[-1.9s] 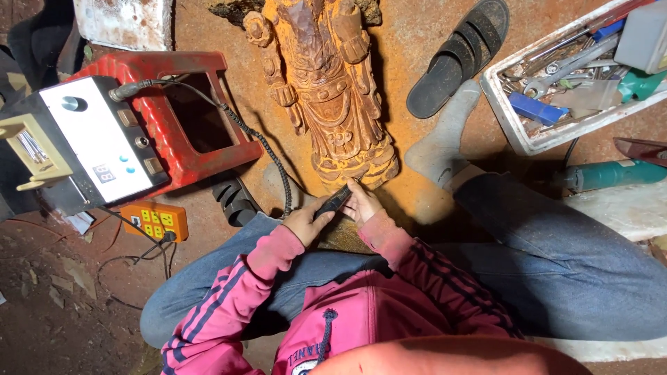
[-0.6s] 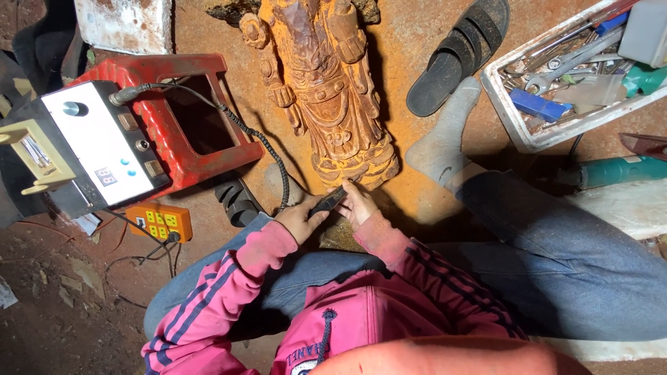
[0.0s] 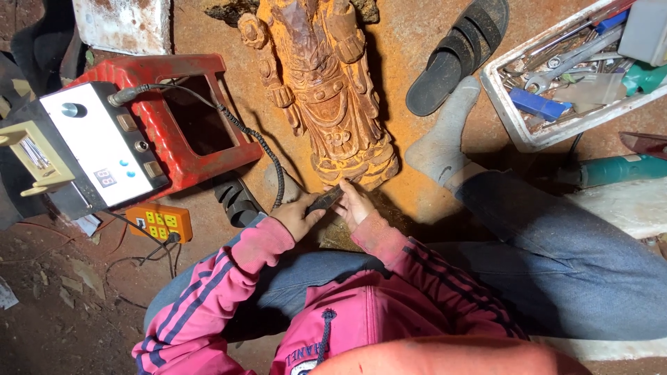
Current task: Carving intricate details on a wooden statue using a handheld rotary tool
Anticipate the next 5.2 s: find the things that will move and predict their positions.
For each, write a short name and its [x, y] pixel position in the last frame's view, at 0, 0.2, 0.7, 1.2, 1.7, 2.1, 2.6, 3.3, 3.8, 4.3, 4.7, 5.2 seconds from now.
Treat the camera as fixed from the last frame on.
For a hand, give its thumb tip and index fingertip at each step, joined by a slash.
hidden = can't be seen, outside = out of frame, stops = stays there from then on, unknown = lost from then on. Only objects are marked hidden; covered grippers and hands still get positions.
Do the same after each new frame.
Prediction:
black corded rotary carving handpiece: [322, 202] [323, 201] [313, 192] [315, 193] [307, 198] [312, 192] [314, 194] [323, 212] [326, 209] [324, 209] [318, 210] [325, 206]
left hand: [323, 213]/[321, 198] [325, 211]/[323, 194] [312, 203]/[312, 187] [314, 204]/[317, 188] [304, 211]/[308, 193] [308, 203]/[311, 186] [312, 206]/[315, 189] [321, 226]/[318, 204] [324, 222]/[320, 203] stops
right hand: [341, 176]/[333, 181] [344, 175]/[334, 179] [337, 171]/[325, 175] [339, 172]/[332, 176] [327, 176]/[317, 178] [335, 173]/[321, 177] [337, 175]/[323, 180] [339, 187]/[325, 188] [344, 186]/[331, 188] [340, 185]/[331, 187] [334, 182]/[327, 187] [338, 182]/[332, 185]

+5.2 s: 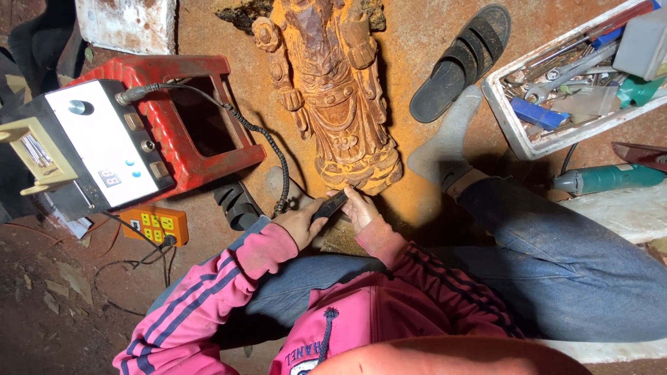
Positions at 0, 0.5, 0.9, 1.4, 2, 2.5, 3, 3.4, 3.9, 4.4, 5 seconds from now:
black corded rotary carving handpiece: [328, 207] [351, 223] [362, 221] [352, 223] [338, 217] [340, 208] [327, 200] [325, 196] [327, 193] [329, 190] [323, 190]
left hand: [325, 221]/[323, 201] [348, 237]/[344, 220] [362, 239]/[359, 231] [355, 240]/[350, 231] [337, 232]/[336, 223] [340, 221]/[338, 197] [325, 213]/[330, 187] [319, 208]/[328, 185] [320, 205]/[331, 182] stops
right hand: [343, 183]/[336, 186] [357, 189]/[349, 197] [359, 188]/[355, 203] [350, 193]/[348, 210] [339, 184]/[338, 202] [352, 180]/[346, 193] [346, 176]/[336, 188] [346, 174]/[334, 186] [350, 171]/[333, 182] [354, 172]/[339, 183] [351, 176]/[339, 188]

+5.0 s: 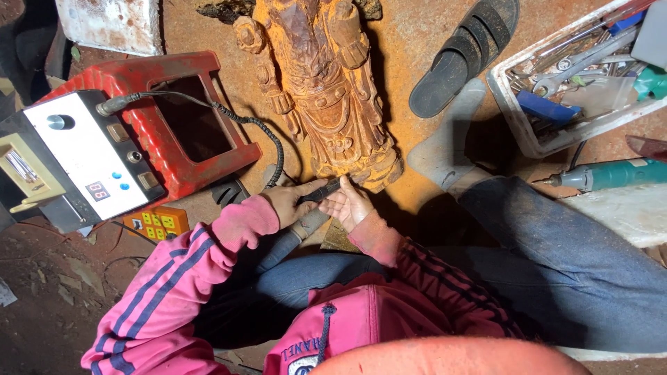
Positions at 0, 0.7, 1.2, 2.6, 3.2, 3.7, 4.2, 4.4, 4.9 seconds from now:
black corded rotary carving handpiece: [318, 194] [313, 192] [319, 189] [310, 195] [327, 203] [405, 215] [398, 201] [396, 200] [393, 204]
left hand: [311, 209]/[324, 183] [305, 207]/[318, 182] [308, 204]/[326, 180] [303, 211]/[317, 185] [323, 216]/[333, 188] [424, 231]/[409, 216] [415, 229]/[413, 215] [413, 229]/[410, 215] [408, 233]/[406, 221]
right hand: [347, 178]/[335, 190] [341, 177]/[329, 190] [348, 177]/[333, 187] [339, 178]/[326, 190] [349, 177]/[334, 188] [384, 183]/[394, 188] [377, 185]/[391, 193] [375, 185]/[389, 192] [371, 188]/[386, 194]

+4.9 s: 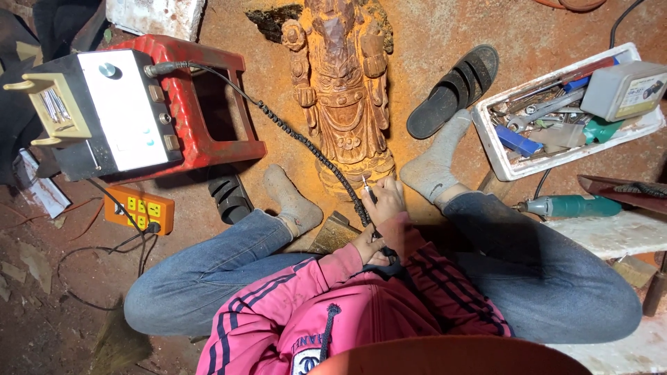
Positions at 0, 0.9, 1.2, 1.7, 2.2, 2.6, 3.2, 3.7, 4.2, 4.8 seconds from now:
black corded rotary carving handpiece: [376, 210] [378, 210] [379, 205] [376, 212] [363, 220] [365, 214] [347, 216] [348, 199] stops
left hand: [386, 241]/[385, 231] [375, 235]/[379, 222] [398, 237]/[395, 230] [386, 244]/[385, 236] [371, 235]/[367, 231] [367, 220]/[368, 227] [351, 220]/[353, 230] [348, 205]/[344, 217] [350, 205]/[349, 220] [349, 193]/[348, 211]
right hand: [361, 190]/[373, 198] [363, 187]/[373, 199] [365, 187]/[378, 199] [358, 190]/[370, 200] [355, 185]/[361, 200] [364, 181]/[366, 197] [346, 182]/[349, 200] [358, 165]/[352, 180] [350, 167]/[347, 186] [356, 161]/[350, 176]

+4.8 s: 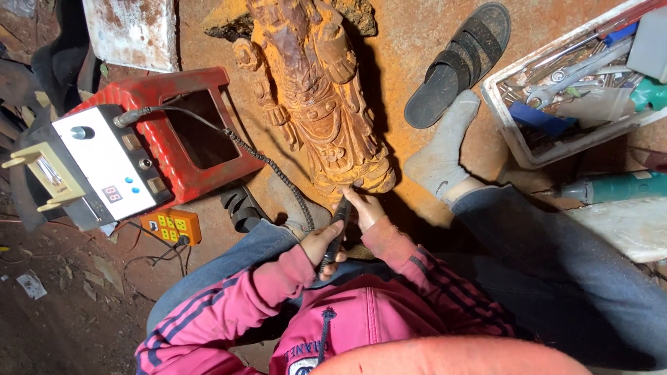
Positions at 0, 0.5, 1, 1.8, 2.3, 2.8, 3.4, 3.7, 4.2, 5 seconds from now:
black corded rotary carving handpiece: [337, 226] [336, 225] [340, 231] [419, 219] [415, 215] [423, 218] [420, 220] [418, 221] [419, 217] [411, 216]
left hand: [338, 219]/[341, 236] [338, 215]/[340, 232] [339, 226]/[344, 243] [429, 226]/[457, 234] [421, 215]/[459, 228] [438, 229]/[451, 221] [434, 237]/[440, 236] [435, 238]/[442, 237] [434, 231]/[441, 229] [423, 228]/[433, 226]
right hand: [340, 184]/[338, 198] [346, 181]/[345, 195] [342, 187]/[342, 203] [381, 187]/[389, 202] [395, 199]/[388, 189] [393, 190]/[391, 195] [394, 185]/[399, 198] [390, 188]/[396, 201] [388, 180]/[398, 198] [377, 186]/[389, 200]

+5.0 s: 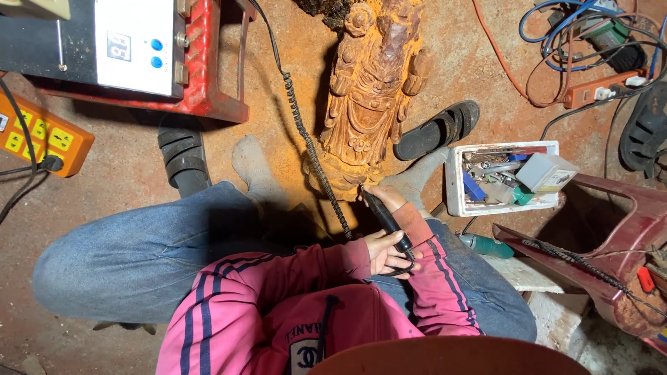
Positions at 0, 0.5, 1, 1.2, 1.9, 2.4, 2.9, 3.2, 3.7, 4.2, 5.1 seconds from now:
black corded rotary carving handpiece: [387, 219] [394, 215] [391, 211] [379, 218] [340, 218] [338, 216] [335, 212] [332, 211] [334, 211] [332, 208] [322, 199]
left hand: [404, 231]/[403, 233] [412, 221]/[412, 224] [408, 216]/[408, 221] [401, 232]/[399, 233] [348, 229]/[336, 235] [348, 225]/[335, 235] [344, 228]/[329, 231] [335, 226]/[326, 232] [343, 220]/[335, 230] [337, 217]/[328, 227] [330, 208]/[317, 220]
right hand: [361, 181]/[364, 199] [366, 181]/[371, 195] [359, 182]/[364, 197] [356, 183]/[352, 200] [349, 191]/[344, 203] [344, 186]/[340, 203] [345, 187]/[339, 199] [342, 185]/[337, 198] [344, 182]/[336, 198] [353, 181]/[341, 195] [340, 173]/[329, 186]

